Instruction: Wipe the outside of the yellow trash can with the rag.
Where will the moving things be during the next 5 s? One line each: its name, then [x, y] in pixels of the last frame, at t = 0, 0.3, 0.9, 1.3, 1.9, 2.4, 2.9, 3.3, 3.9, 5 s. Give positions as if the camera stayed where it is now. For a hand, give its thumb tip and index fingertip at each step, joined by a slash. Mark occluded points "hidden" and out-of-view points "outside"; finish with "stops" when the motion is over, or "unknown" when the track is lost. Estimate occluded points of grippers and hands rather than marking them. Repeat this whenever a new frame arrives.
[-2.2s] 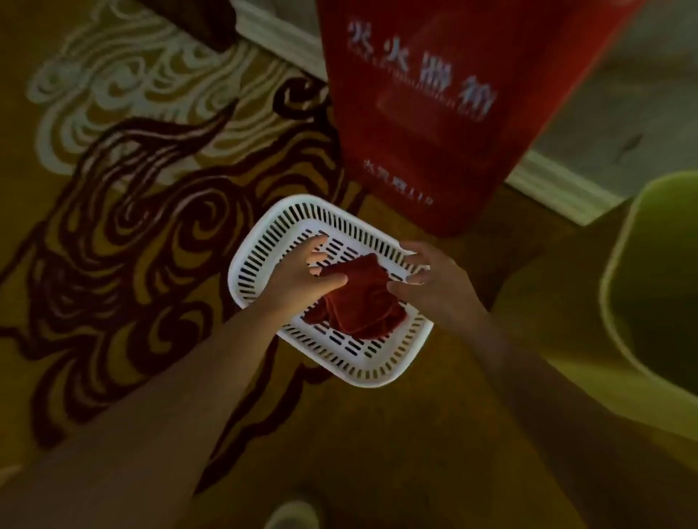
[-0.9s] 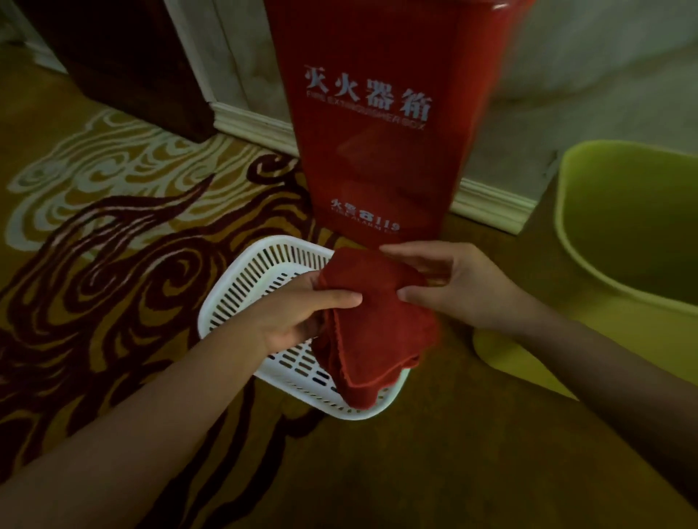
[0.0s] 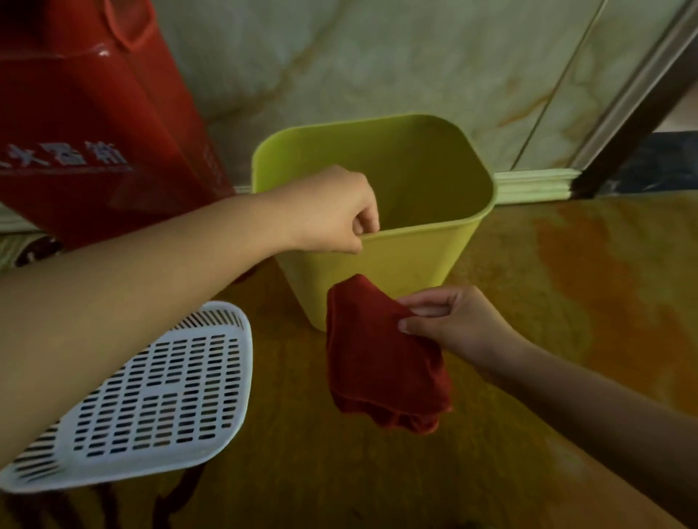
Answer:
red rag: [384, 354] [422, 338] [572, 169] [379, 240] [378, 271] [430, 240] [455, 232] [435, 215] [502, 236] [479, 194]
yellow trash can: [376, 218] [379, 210] [368, 278] [355, 285] [374, 275] [370, 284] [382, 260] [384, 242] [388, 206] [377, 204]
left hand: [363, 244]/[381, 227] [374, 167]/[388, 170] [295, 217]/[307, 212] [291, 216]/[302, 206] [313, 207]/[321, 203] [284, 243]/[285, 219] [334, 224]/[358, 201] [348, 152]/[357, 152] [334, 184]/[343, 190] [395, 108]/[396, 109]
right hand: [395, 328]/[388, 310] [437, 309]/[432, 288] [630, 127]/[638, 96] [352, 235]/[359, 177] [340, 266]/[352, 213] [408, 216]/[414, 197] [447, 207]/[456, 188] [409, 214]/[419, 170] [510, 220]/[520, 197] [500, 163]/[495, 150]

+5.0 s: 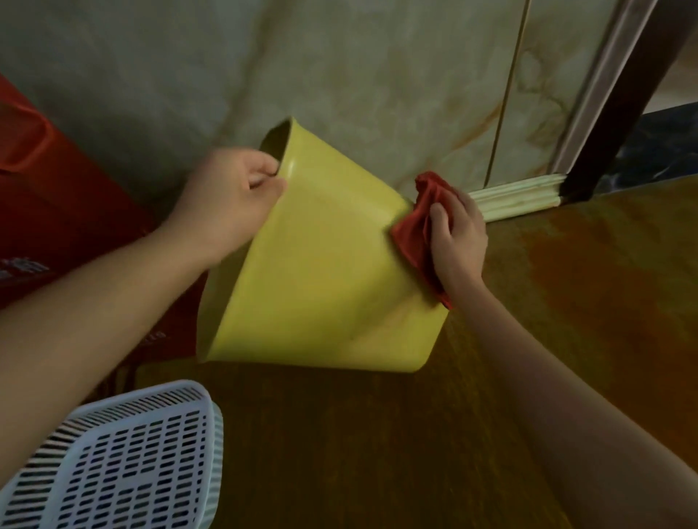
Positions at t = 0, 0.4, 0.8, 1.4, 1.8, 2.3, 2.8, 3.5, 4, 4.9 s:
red rag: [428, 235] [397, 282] [355, 219] [374, 257] [384, 265] [434, 285] [344, 206] [412, 319] [435, 356] [365, 389]
yellow trash can: [322, 260] [296, 269] [308, 252] [302, 245] [308, 252] [344, 221] [317, 214] [335, 240] [360, 245] [335, 253]
left hand: [286, 177]/[291, 175] [235, 268]/[242, 200] [255, 231]/[277, 185] [253, 310]/[258, 268] [313, 195]/[326, 178] [316, 204]/[306, 215] [276, 179]/[264, 197] [377, 174]/[367, 188] [449, 200]/[442, 207] [329, 409]/[329, 375]
right hand: [437, 202]/[437, 184] [400, 270]/[410, 245] [337, 209]/[344, 181] [359, 237]/[365, 215] [370, 255]/[393, 219] [438, 272]/[458, 249] [320, 197]/[330, 156] [391, 328]/[398, 287] [419, 378]/[412, 330] [355, 394]/[345, 349]

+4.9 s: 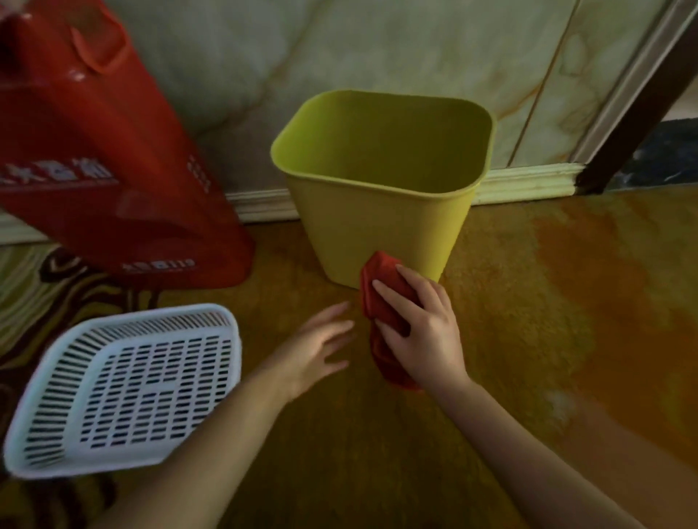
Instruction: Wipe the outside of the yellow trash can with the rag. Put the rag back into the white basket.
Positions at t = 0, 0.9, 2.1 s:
red rag: [390, 314] [286, 312] [167, 386]
left hand: [358, 327]/[356, 304] [254, 303]/[269, 289] [137, 397]/[143, 389]
right hand: [380, 318]/[378, 279] [312, 317]/[311, 273] [192, 365]/[183, 343]

